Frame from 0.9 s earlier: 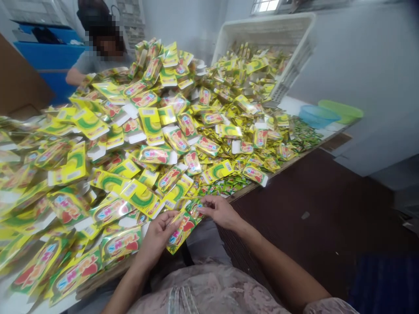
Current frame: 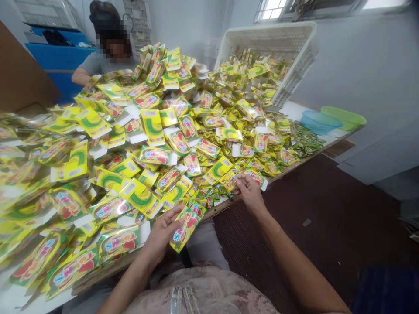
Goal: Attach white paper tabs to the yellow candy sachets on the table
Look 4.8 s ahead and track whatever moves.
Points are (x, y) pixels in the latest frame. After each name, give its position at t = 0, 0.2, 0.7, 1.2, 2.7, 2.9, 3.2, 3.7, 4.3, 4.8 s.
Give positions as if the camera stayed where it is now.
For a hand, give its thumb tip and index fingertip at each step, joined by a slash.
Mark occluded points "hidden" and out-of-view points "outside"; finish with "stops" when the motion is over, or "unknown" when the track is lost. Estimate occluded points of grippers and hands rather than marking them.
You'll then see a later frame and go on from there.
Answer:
yellow watermelon candy box: hidden hidden hidden hidden hidden (196, 219) (191, 238) (188, 218) (190, 219) (186, 222)
yellow watermelon candy box: (219, 169) (219, 169) (219, 169) (219, 169) (219, 169) (219, 169) (219, 169) (219, 169) (219, 169) (233, 190)
small yellow candy sachet: (230, 181) (212, 194) (193, 203) hidden hidden hidden hidden hidden hidden hidden
left hand: (189, 217)/(187, 205) (188, 217)/(185, 206) (181, 222)/(182, 208) (179, 221)/(180, 210) outside (133, 208)/(131, 194) (196, 229)/(191, 221) (190, 212)/(184, 205) (193, 213)/(187, 206) (188, 214)/(185, 211)
right hand: (235, 179)/(236, 179) (217, 190)/(217, 189) (190, 208)/(193, 208) (192, 214)/(189, 216) unknown

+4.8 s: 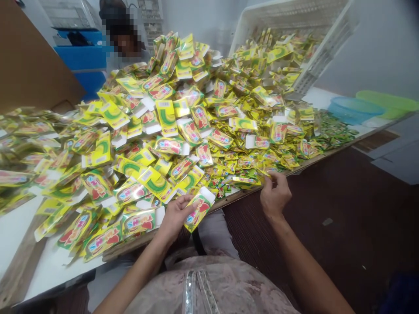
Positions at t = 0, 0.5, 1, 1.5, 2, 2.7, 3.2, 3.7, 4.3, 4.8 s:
yellow watermelon candy box: (198, 209) (199, 209) (196, 207) (202, 221) (203, 211) (199, 217) (197, 221) (197, 222) (197, 224) (177, 208)
yellow watermelon candy box: hidden (233, 189) (231, 184) (229, 180) stops
yellow watermelon candy box: (246, 181) (232, 184) (217, 187) (201, 191) stops
small yellow candy sachet: hidden hidden (221, 174) (213, 202) (213, 193) hidden hidden hidden hidden hidden
left hand: (201, 202)/(197, 199) (200, 203)/(196, 199) (196, 202)/(193, 196) (208, 214)/(207, 204) (207, 205)/(203, 195) (205, 208)/(201, 200) (203, 209)/(199, 202) (203, 210)/(202, 202) (204, 215)/(206, 207) (172, 201)/(173, 197)
right hand: (269, 175)/(269, 173) (239, 183)/(241, 181) (222, 178)/(223, 174) (211, 198)/(210, 195) (263, 173)/(257, 171) (214, 193)/(216, 194) (215, 195)/(211, 197) (208, 202)/(210, 198) (203, 214)/(200, 199) (214, 194)/(214, 187)

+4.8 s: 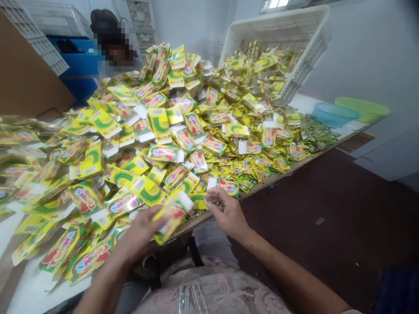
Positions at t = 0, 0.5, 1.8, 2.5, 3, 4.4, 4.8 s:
yellow watermelon candy box: (224, 186) (228, 186) (199, 222) (196, 234) (195, 230) stops
small green candy sachet: hidden hidden (228, 190) (207, 210) (204, 209) hidden hidden
left hand: (166, 211)/(167, 207) (177, 200)/(173, 199) (204, 215)/(201, 207) (204, 220)/(203, 211) (201, 217)/(200, 208) (201, 219)/(198, 211) (201, 219)/(200, 208)
right hand: (209, 202)/(209, 194) (227, 197)/(235, 185) (224, 187)/(230, 191) (207, 207)/(207, 207) (203, 205)/(208, 208) (205, 197)/(201, 204) (199, 201)/(194, 200)

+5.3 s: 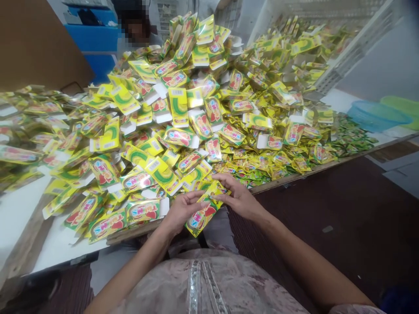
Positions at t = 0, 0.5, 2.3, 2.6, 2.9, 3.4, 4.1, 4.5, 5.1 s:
yellow watermelon candy box: (209, 187) (209, 187) (209, 187) (214, 190) (220, 191) (212, 196) (201, 206) (202, 212) (206, 218)
small yellow candy sachet: hidden hidden hidden hidden (244, 180) (225, 189) (223, 187) (217, 199) (215, 203)
left hand: (210, 205)/(208, 194) (208, 203)/(205, 191) (145, 171)/(133, 159) (207, 189)/(216, 177) (214, 190)/(218, 191) (202, 202)/(212, 198) (204, 200)/(200, 194) (206, 204)/(204, 195) (211, 211)/(212, 202)
right hand: (214, 195)/(210, 179) (211, 195)/(211, 183) (226, 173)/(226, 171) (239, 172)/(238, 171) (239, 180)/(242, 175) (221, 192)/(222, 184) (219, 191)/(214, 185) (217, 198)/(215, 192) (217, 203)/(213, 193)

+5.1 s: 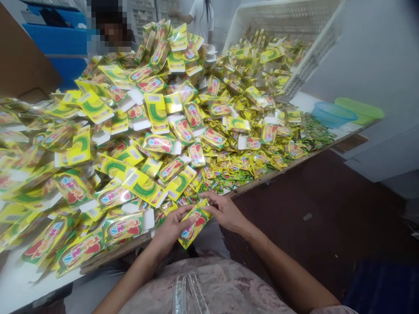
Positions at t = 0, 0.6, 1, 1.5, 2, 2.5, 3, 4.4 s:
yellow watermelon candy box: (193, 227) (186, 216) (186, 216) (189, 216) (187, 216) (186, 221) (185, 218) (186, 224)
small yellow candy sachet: (203, 208) (195, 197) (195, 197) (199, 198) hidden hidden hidden hidden
small green candy sachet: hidden hidden hidden (223, 181) (214, 184) (198, 197) (202, 190) (193, 205)
left hand: (199, 218)/(200, 208) (192, 208)/(187, 197) (191, 208)/(188, 198) (193, 208)/(189, 198) (191, 207)/(188, 198) (190, 212)/(188, 199) (189, 210)/(188, 196) (191, 215)/(191, 199)
right hand: (204, 208)/(200, 199) (217, 179)/(222, 183) (223, 180)/(226, 185) (227, 182)/(224, 179) (211, 185)/(212, 178) (195, 198)/(200, 196) (201, 192)/(202, 183) (191, 204)/(198, 209)

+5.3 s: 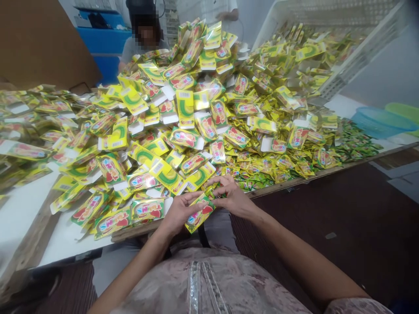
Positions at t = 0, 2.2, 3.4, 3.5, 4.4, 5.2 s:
yellow watermelon candy box: (200, 176) (200, 176) (212, 192) (212, 198) (214, 209) (209, 207)
right hand: (209, 201)/(213, 203) (229, 177)/(229, 169) (221, 188)/(217, 186) (224, 190)/(221, 188) (225, 195)/(225, 196) (244, 181)/(250, 182)

